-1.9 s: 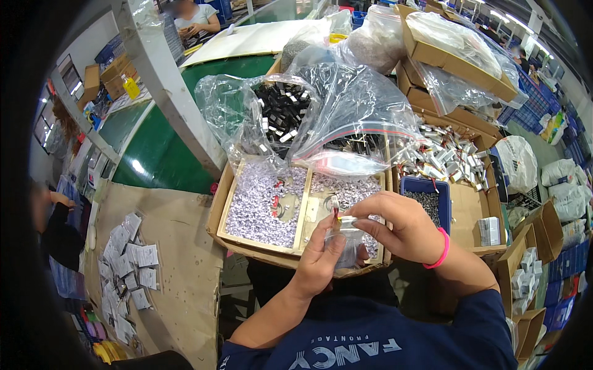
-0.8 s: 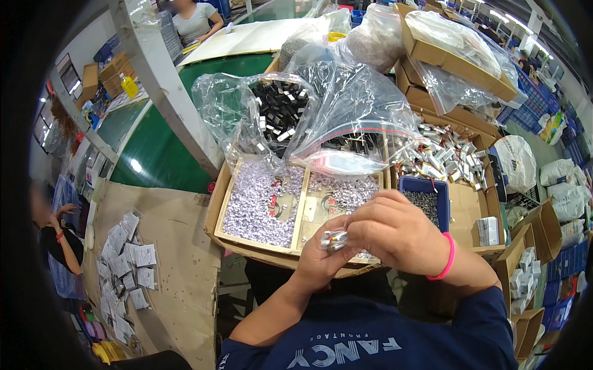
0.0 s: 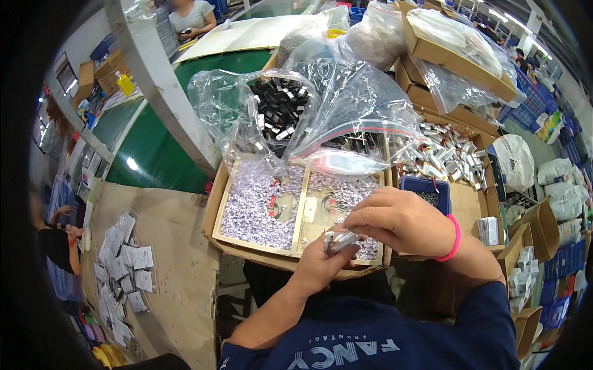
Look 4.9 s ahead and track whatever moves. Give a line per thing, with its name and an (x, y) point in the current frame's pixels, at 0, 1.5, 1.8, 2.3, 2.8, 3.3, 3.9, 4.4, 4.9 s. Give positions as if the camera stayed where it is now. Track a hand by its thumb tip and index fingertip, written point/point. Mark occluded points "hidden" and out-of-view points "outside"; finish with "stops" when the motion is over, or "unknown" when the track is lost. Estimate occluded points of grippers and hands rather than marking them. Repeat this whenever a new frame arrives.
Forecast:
small clear zip bag: (341, 241) (343, 243) (343, 245) (338, 247) (334, 239) (340, 242) (313, 231) (316, 236) (325, 232)
silver battery with red wire: (341, 241) (342, 246) (340, 247) (336, 251) (333, 243) (339, 246) (316, 237) (321, 244) (331, 243)
left hand: (356, 249)/(358, 231) (355, 248)/(351, 225) (361, 253)/(358, 229) (355, 263)/(357, 252) (350, 250)/(350, 243) (348, 251)/(353, 241) (328, 242)/(333, 234) (335, 258)/(337, 232) (338, 256)/(342, 222)
right hand: (358, 240)/(348, 225) (372, 205)/(362, 205) (358, 240)/(353, 213) (357, 251)/(344, 238) (354, 240)/(351, 228) (371, 237)/(362, 226) (407, 163)/(403, 156) (358, 139)/(360, 140) (372, 176)/(363, 149)

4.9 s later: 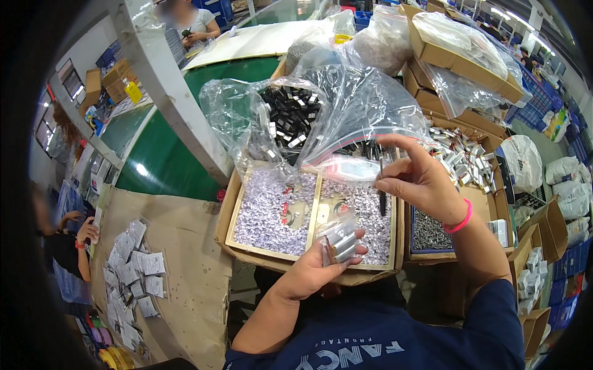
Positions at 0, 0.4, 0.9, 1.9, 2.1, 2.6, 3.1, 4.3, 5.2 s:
small clear zip bag: (338, 238) (346, 242) (349, 242) (321, 252) (314, 244) (301, 242) (332, 242) (234, 252) (273, 243)
silver battery with red wire: (344, 249) (348, 251) (352, 252) (325, 250) (320, 250) (307, 250) hidden hidden hidden
small black screwdriver: (382, 196) (340, 206) (339, 215) (310, 254) (303, 252) (287, 248) (319, 247) (222, 263) (260, 253)
black USB charger: hidden hidden hidden hidden hidden hidden (327, 217) (233, 253) (274, 244)
left hand: (351, 261)/(354, 228) (347, 262)/(355, 235) (350, 265)/(358, 240) (337, 258)/(341, 241) (324, 258)/(330, 234) (312, 249)/(319, 233) (341, 249)/(347, 236) (248, 255)/(239, 234) (292, 250)/(290, 231)
right hand: (384, 182)/(375, 156) (348, 198)/(339, 166) (346, 203)/(340, 170) (314, 245)/(304, 233) (298, 156)/(295, 152) (291, 140)/(286, 130) (334, 221)/(327, 203) (302, 214)/(297, 207) (339, 239)/(339, 239)

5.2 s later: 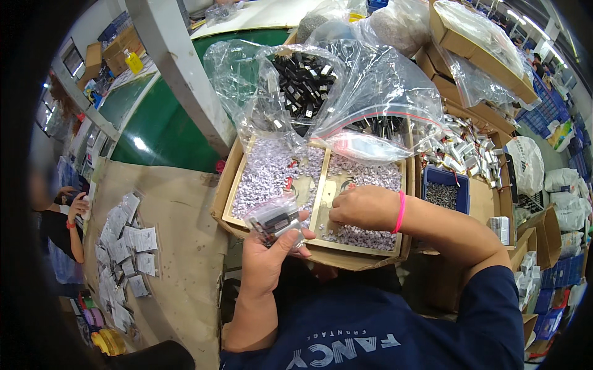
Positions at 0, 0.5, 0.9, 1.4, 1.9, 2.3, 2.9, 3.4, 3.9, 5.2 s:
small clear zip bag: (275, 220) (333, 222) (350, 232) (357, 220) (356, 219) (359, 222) (363, 223) (368, 232) (366, 229) (353, 228)
small black screwdriver: (260, 231) (291, 230) (314, 228) (341, 225) (339, 224) (343, 226) (346, 229) hidden hidden hidden
black USB charger: (276, 221) (333, 221) (347, 231) (355, 220) (354, 222) (358, 224) (361, 224) (362, 231) (362, 230) hidden
left hand: (296, 230)/(294, 209) (347, 230)/(346, 214) (361, 235)/(361, 219) (369, 233)/(369, 214) (368, 232)/(369, 214) (370, 234)/(372, 219) (373, 235)/(375, 219) (374, 241)/(375, 221) (378, 244)/(384, 222) (366, 226)/(367, 216)
right hand: (344, 220)/(344, 220) (361, 211)/(356, 197) (376, 226)/(370, 216) (441, 225)/(445, 220) (435, 224)/(433, 219) (439, 221)/(437, 216) (441, 214)/(442, 208) (394, 225)/(391, 213) (400, 219)/(399, 206) (377, 225)/(379, 217)

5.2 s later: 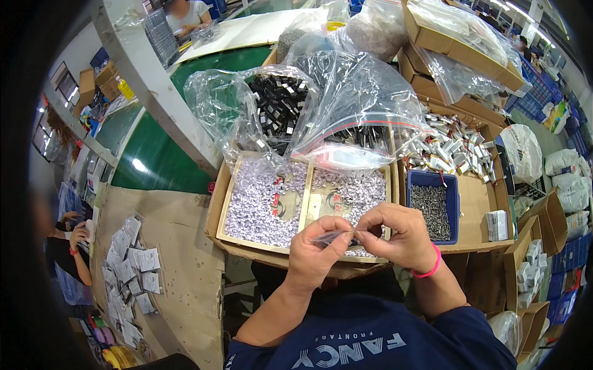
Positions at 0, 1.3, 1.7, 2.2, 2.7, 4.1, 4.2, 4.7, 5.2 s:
small clear zip bag: (335, 239) (284, 254) hidden hidden hidden hidden hidden hidden hidden
small clear zip bag: hidden hidden hidden hidden hidden (337, 238) (337, 238) (333, 215) (341, 211)
left hand: (348, 236)/(348, 226) (260, 238)/(259, 231) (121, 265)/(119, 256) (279, 241)/(284, 235) (319, 245)/(324, 238) (331, 235)/(331, 227) (328, 233)/(328, 225) (341, 235)/(341, 228) (342, 228)/(339, 229)
right hand: (359, 234)/(359, 227) (331, 248)/(341, 243) (340, 246)/(343, 240) (372, 153)/(370, 149) (341, 161)/(347, 156) (347, 235)/(345, 227) (347, 234)/(346, 226) (347, 235)/(350, 228) (349, 229)/(358, 224)

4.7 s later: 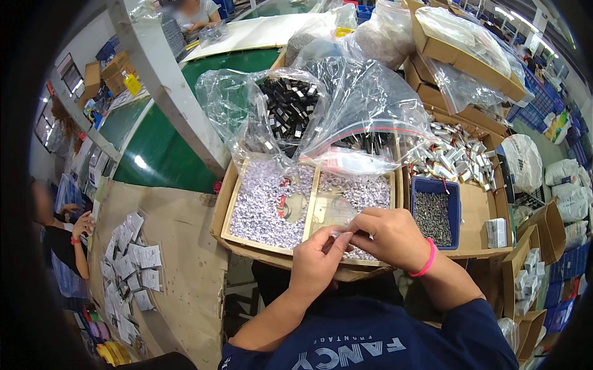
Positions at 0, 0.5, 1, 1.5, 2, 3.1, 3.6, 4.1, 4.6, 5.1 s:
small clear zip bag: (339, 218) (347, 214) (353, 218) (360, 247) (360, 245) (332, 247) (340, 242) (328, 243) (322, 252) (328, 253)
left hand: (346, 238)/(346, 231) (347, 232)/(344, 232) (344, 231)/(339, 232) (352, 251)/(346, 236) (368, 278)/(375, 234) (334, 266)/(336, 220) (341, 261)/(343, 218) (332, 261)/(333, 220) (329, 271)/(335, 231) (328, 270)/(332, 226)
right hand: (352, 238)/(355, 231) (354, 232)/(363, 227) (370, 241)/(360, 230) (384, 262)/(362, 254) (392, 265)/(381, 254) (456, 201)/(452, 186) (437, 232)/(434, 202) (464, 213)/(464, 199) (453, 198)/(456, 198) (474, 194)/(475, 189)

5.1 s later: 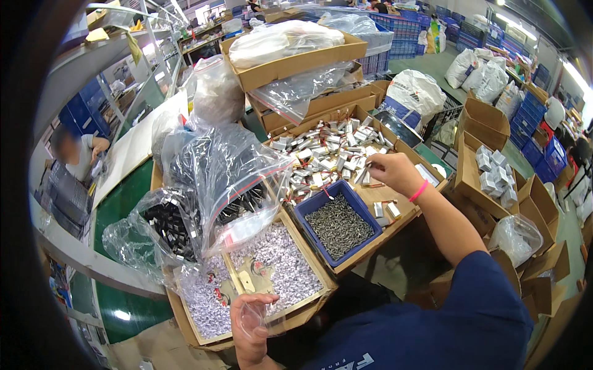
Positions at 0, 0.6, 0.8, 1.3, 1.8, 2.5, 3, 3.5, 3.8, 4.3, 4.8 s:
small clear zip bag: (261, 317) (267, 314) (270, 311) (274, 311) (293, 314) (309, 324) (300, 298) (292, 291) (287, 290) (279, 298) (277, 301)
folded white paper leaflet: (427, 175) (427, 175) (427, 175) (422, 176) (307, 275) (304, 320) (302, 299) (293, 295) (289, 293) (282, 301) (279, 305)
left hand: (265, 332)/(255, 294) (273, 325)/(261, 289) (276, 322)/(264, 287) (281, 324)/(270, 287) (316, 344)/(305, 290) (313, 319)/(320, 288) (321, 303)/(302, 257) (257, 287)/(289, 264) (252, 287)/(286, 266) (248, 296)/(278, 274) (246, 300)/(274, 277)
right hand: (370, 171)/(369, 165) (408, 172)/(401, 169) (418, 171)/(408, 167) (433, 169)/(430, 165) (326, 250)/(321, 250) (297, 299)/(279, 303) (310, 289)/(297, 286) (349, 209)/(340, 201) (368, 162)/(378, 168) (359, 186)/(353, 183) (379, 179)/(375, 176)

